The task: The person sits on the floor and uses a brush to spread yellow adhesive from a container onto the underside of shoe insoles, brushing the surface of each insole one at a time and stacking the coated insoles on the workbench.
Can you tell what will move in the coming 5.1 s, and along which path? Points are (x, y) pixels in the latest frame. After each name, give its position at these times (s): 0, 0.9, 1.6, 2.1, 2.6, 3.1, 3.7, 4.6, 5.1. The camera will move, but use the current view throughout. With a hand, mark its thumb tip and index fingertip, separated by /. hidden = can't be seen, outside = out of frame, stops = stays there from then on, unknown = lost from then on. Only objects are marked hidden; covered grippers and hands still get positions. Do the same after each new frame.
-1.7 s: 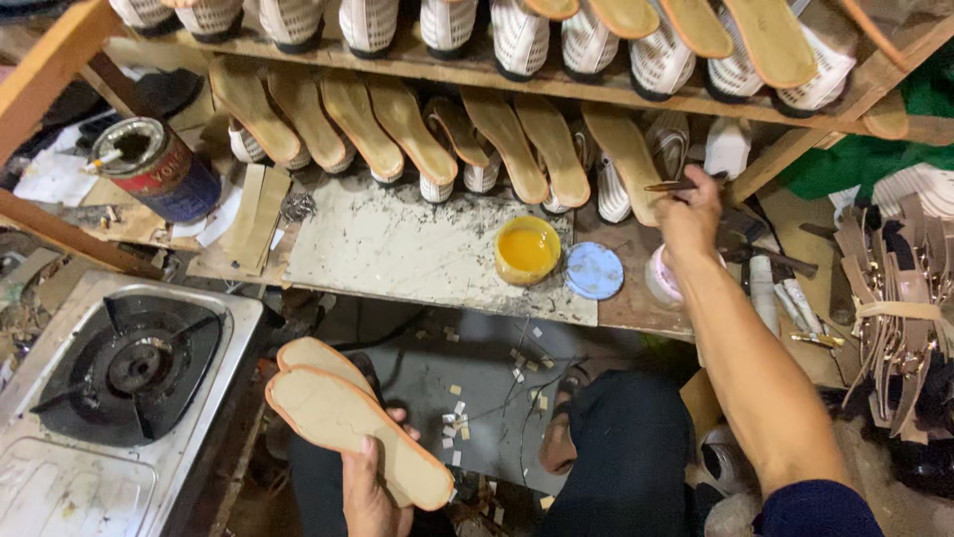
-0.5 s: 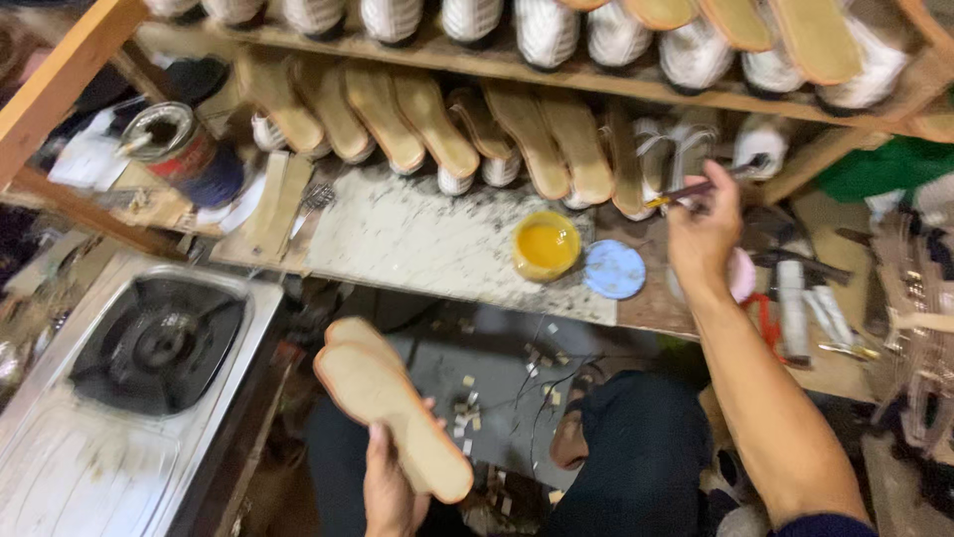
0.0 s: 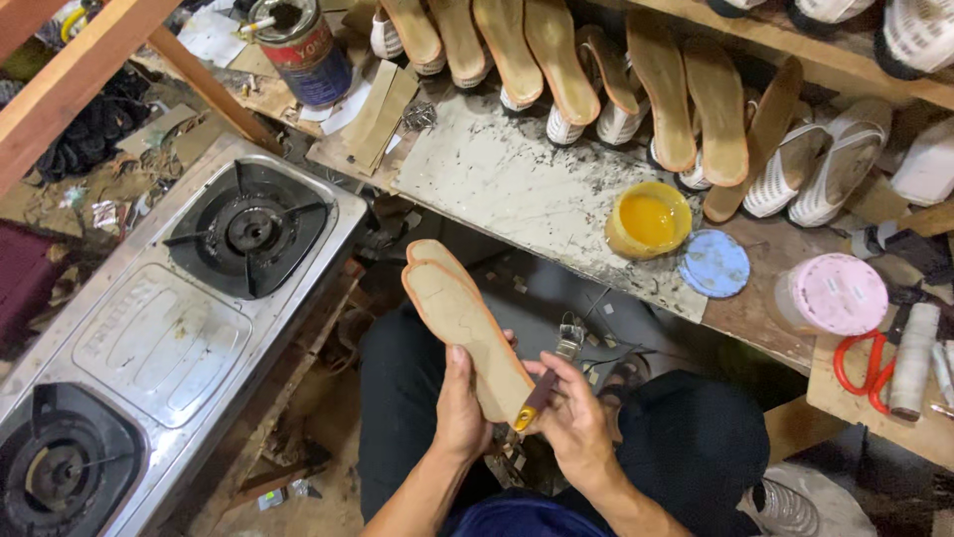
brush with dark handle and yellow tip: (546, 385) (554, 400) (556, 389) (542, 412) (571, 341) (571, 348) (572, 361) (574, 368) (575, 343)
beige insole with orange rim: (470, 340) (515, 328) (524, 323) (482, 374) (518, 424) (515, 419) (518, 415) (513, 409) (519, 419)
beige insole with orange rim: (455, 283) (460, 335) (467, 349) (496, 328) (509, 365) (504, 360) (499, 351) (495, 347) (513, 367)
left hand: (455, 349)/(484, 323) (462, 350)/(455, 310) (471, 364)/(466, 324) (493, 386)/(508, 354) (496, 414)/(545, 410) (487, 390)/(547, 424) (489, 393)/(547, 414) (487, 394)/(536, 404) (509, 411)/(547, 425)
right hand: (531, 406)/(543, 353) (532, 397)/(543, 356) (543, 399)/(557, 362) (525, 413)/(527, 382) (543, 364)/(561, 318) (551, 369)/(561, 322) (549, 373)/(563, 331) (549, 376)/(563, 339) (547, 354)/(571, 312)

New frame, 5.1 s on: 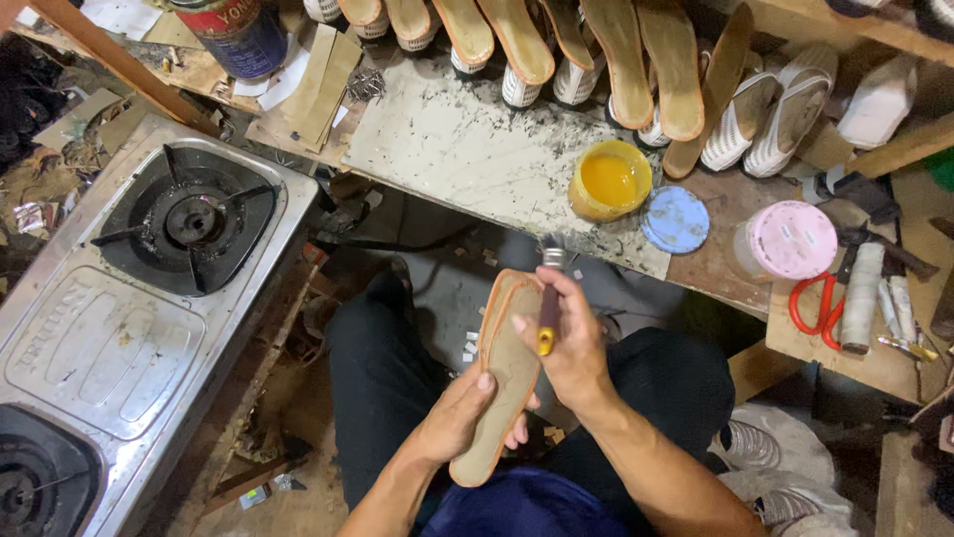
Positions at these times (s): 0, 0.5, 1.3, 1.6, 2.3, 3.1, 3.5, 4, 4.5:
brush with dark handle and yellow tip: (549, 301) (553, 293) (526, 322) (595, 305) (545, 304) (516, 343) (520, 340) (523, 335) (498, 385)
beige insole with orange rim: (499, 382) (509, 390) (478, 360) (453, 342) (485, 352) (455, 321) (468, 344) (474, 348) (447, 321)
beige insole with orange rim: (489, 331) (503, 341) (455, 298) (423, 287) (453, 304) (409, 279) (423, 296) (429, 295) (408, 287)
left hand: (488, 374)/(528, 384) (497, 379)/(530, 375) (434, 342)/(499, 353) (437, 327)/(471, 320) (472, 344)/(488, 318) (447, 319)/(456, 292) (455, 333)/(466, 302) (450, 330)/(459, 297) (417, 321)/(459, 294)
right hand: (522, 315)/(543, 272) (517, 327)/(541, 275) (490, 377)/(537, 292) (556, 339)/(594, 286) (504, 338)/(525, 298) (488, 381)/(508, 324) (490, 370)/(509, 317) (493, 373)/(518, 315) (475, 418)/(490, 369)

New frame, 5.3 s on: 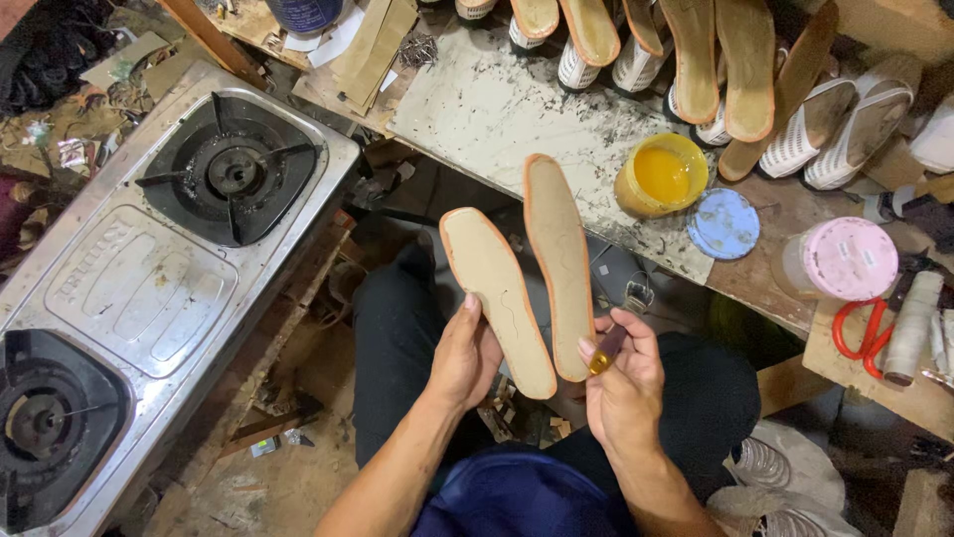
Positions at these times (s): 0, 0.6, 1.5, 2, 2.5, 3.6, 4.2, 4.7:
brush with dark handle and yellow tip: (616, 334) (591, 336) (576, 349) (591, 359) (589, 349) (715, 166) (755, 162) (605, 245)
beige insole with orange rim: (560, 265) (561, 277) (541, 296) (548, 300) (478, 323) (484, 378) (491, 351) (515, 360)
beige insole with orange rim: (499, 301) (530, 303) (518, 327) (523, 320) (455, 298) (467, 330) (469, 300) (496, 312)
left hand: (471, 297)/(507, 281) (529, 336)/(533, 305) (504, 281)/(510, 302) (457, 294)/(459, 290) (496, 336)/(512, 305) (490, 377)/(498, 342) (489, 351)/(499, 317) (514, 364)/(524, 318)
right hand: (588, 349)/(613, 315) (556, 330)/(580, 294) (540, 348)/(564, 309) (552, 349)/(569, 306) (554, 353)/(574, 318) (692, 177)/(704, 175) (723, 165)/(727, 163) (568, 261)/(585, 249)

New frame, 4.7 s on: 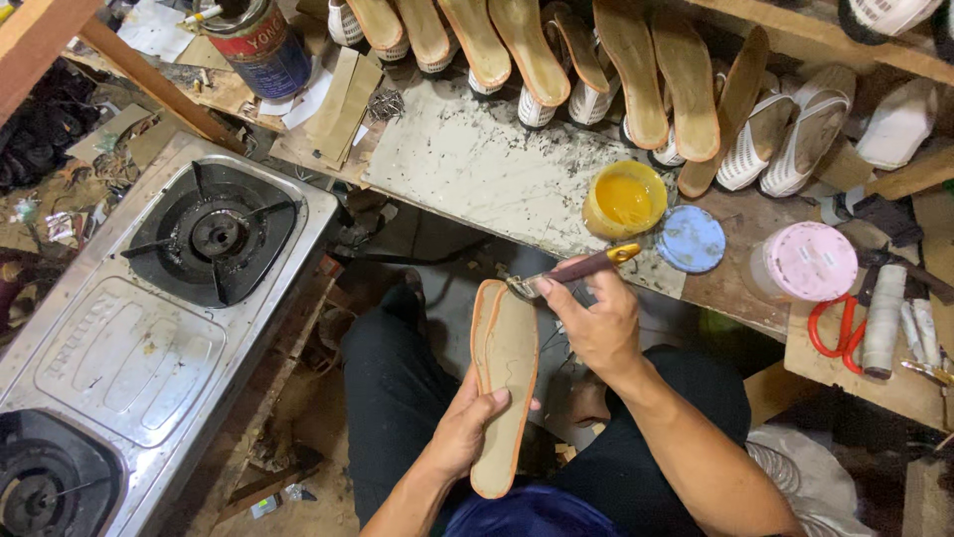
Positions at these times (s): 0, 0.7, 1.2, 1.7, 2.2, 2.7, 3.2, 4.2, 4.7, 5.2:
brush with dark handle and yellow tip: (578, 268) (523, 353) (510, 421) (698, 226) (674, 191) (629, 261) (546, 344) (509, 357) (670, 181) (677, 210)
beige insole with orange rim: (505, 389) (494, 363) (470, 353) (441, 351) (464, 369) (496, 381) (490, 370) (467, 350) (452, 365) (448, 346)
beige insole with orange rim: (481, 343) (470, 320) (440, 315) (408, 307) (437, 316) (474, 328) (466, 319) (438, 305) (421, 312) (410, 297)
left hand: (503, 394)/(511, 346) (464, 349)/(497, 328) (453, 342)/(474, 312) (430, 346)/(446, 311) (455, 358)/(469, 322) (478, 372)/(501, 335) (477, 366)/(497, 324) (446, 349)/(461, 309) (435, 356)/(445, 316) (434, 339)/(444, 302)
right hand: (545, 287)/(559, 274) (506, 379)/(510, 368) (491, 440)/(495, 416) (648, 241)/(654, 236) (654, 206)/(663, 197) (610, 277)/(610, 268) (538, 358)/(537, 348) (504, 368)/(503, 357) (649, 191)/(657, 189) (644, 230)/(647, 227)

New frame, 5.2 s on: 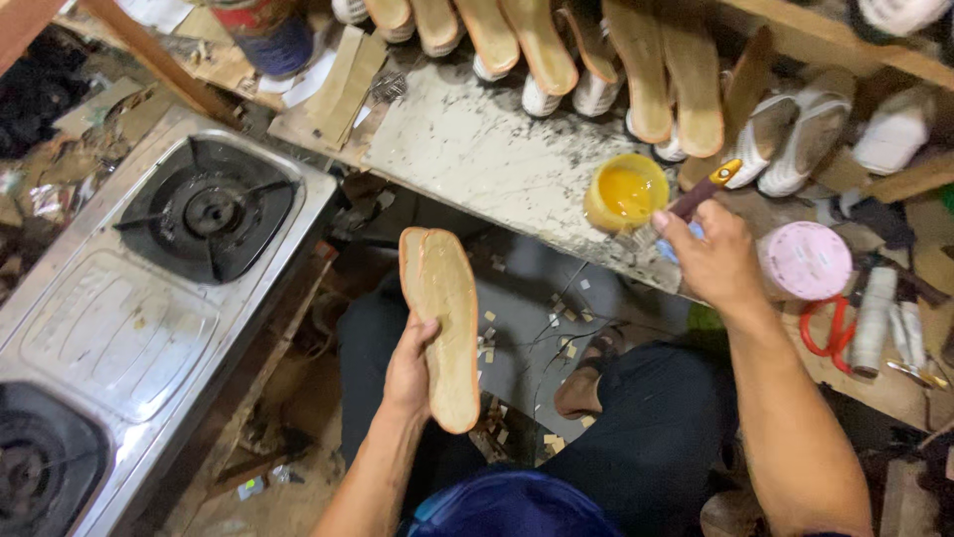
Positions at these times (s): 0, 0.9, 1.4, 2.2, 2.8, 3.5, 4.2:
brush with dark handle and yellow tip: (686, 203) (510, 397) (529, 376) (560, 329) (585, 329) (667, 322) (841, 180)
beige insole with orange rim: (449, 331) (460, 305) (478, 324) (494, 379) (442, 337) (572, 264) (792, 148)
beige insole with orange rim: (413, 280) (420, 266) (444, 279) (475, 326) (391, 286) (426, 328) (422, 343)
left hand: (436, 323)/(446, 287) (445, 301)/(449, 263) (460, 320)/(470, 280) (481, 377)/(499, 338) (436, 342)/(436, 301) (420, 330)/(432, 295) (426, 336)/(423, 303)
right hand: (652, 222)/(655, 220) (496, 406)/(498, 384) (507, 385)/(512, 365) (542, 325)/(553, 309) (567, 339)/(567, 319) (627, 336)/(671, 290) (804, 201)/(866, 160)

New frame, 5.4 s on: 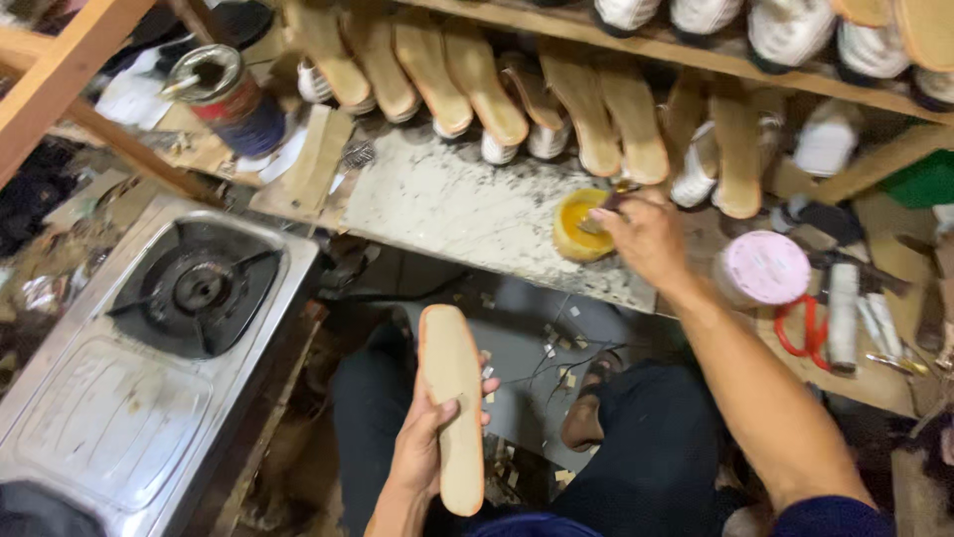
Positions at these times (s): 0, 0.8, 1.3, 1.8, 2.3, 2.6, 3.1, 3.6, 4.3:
brush with dark handle and yellow tip: (608, 207) (552, 296) (501, 360) (634, 236) (636, 202) (597, 258) (500, 380) (617, 204) (551, 300)
beige insole with orange rim: (455, 407) (486, 419) (470, 409) (447, 416) (446, 422) (464, 419) (468, 424) (457, 424) (474, 415)
left hand: (452, 405)/(444, 341) (484, 425)/(473, 340) (394, 371)/(458, 326) (424, 383)/(451, 345) (427, 394)/(448, 350) (445, 396)/(463, 344) (450, 401)/(464, 350) (428, 397)/(451, 357) (450, 396)/(468, 344)
right hand: (598, 210)/(606, 208) (524, 315)/(533, 300) (487, 385)/(491, 376) (598, 252)/(600, 250) (616, 217)/(624, 214) (585, 275)/(582, 270) (497, 388)/(500, 378) (601, 212)/(612, 209) (533, 322)/(534, 317)

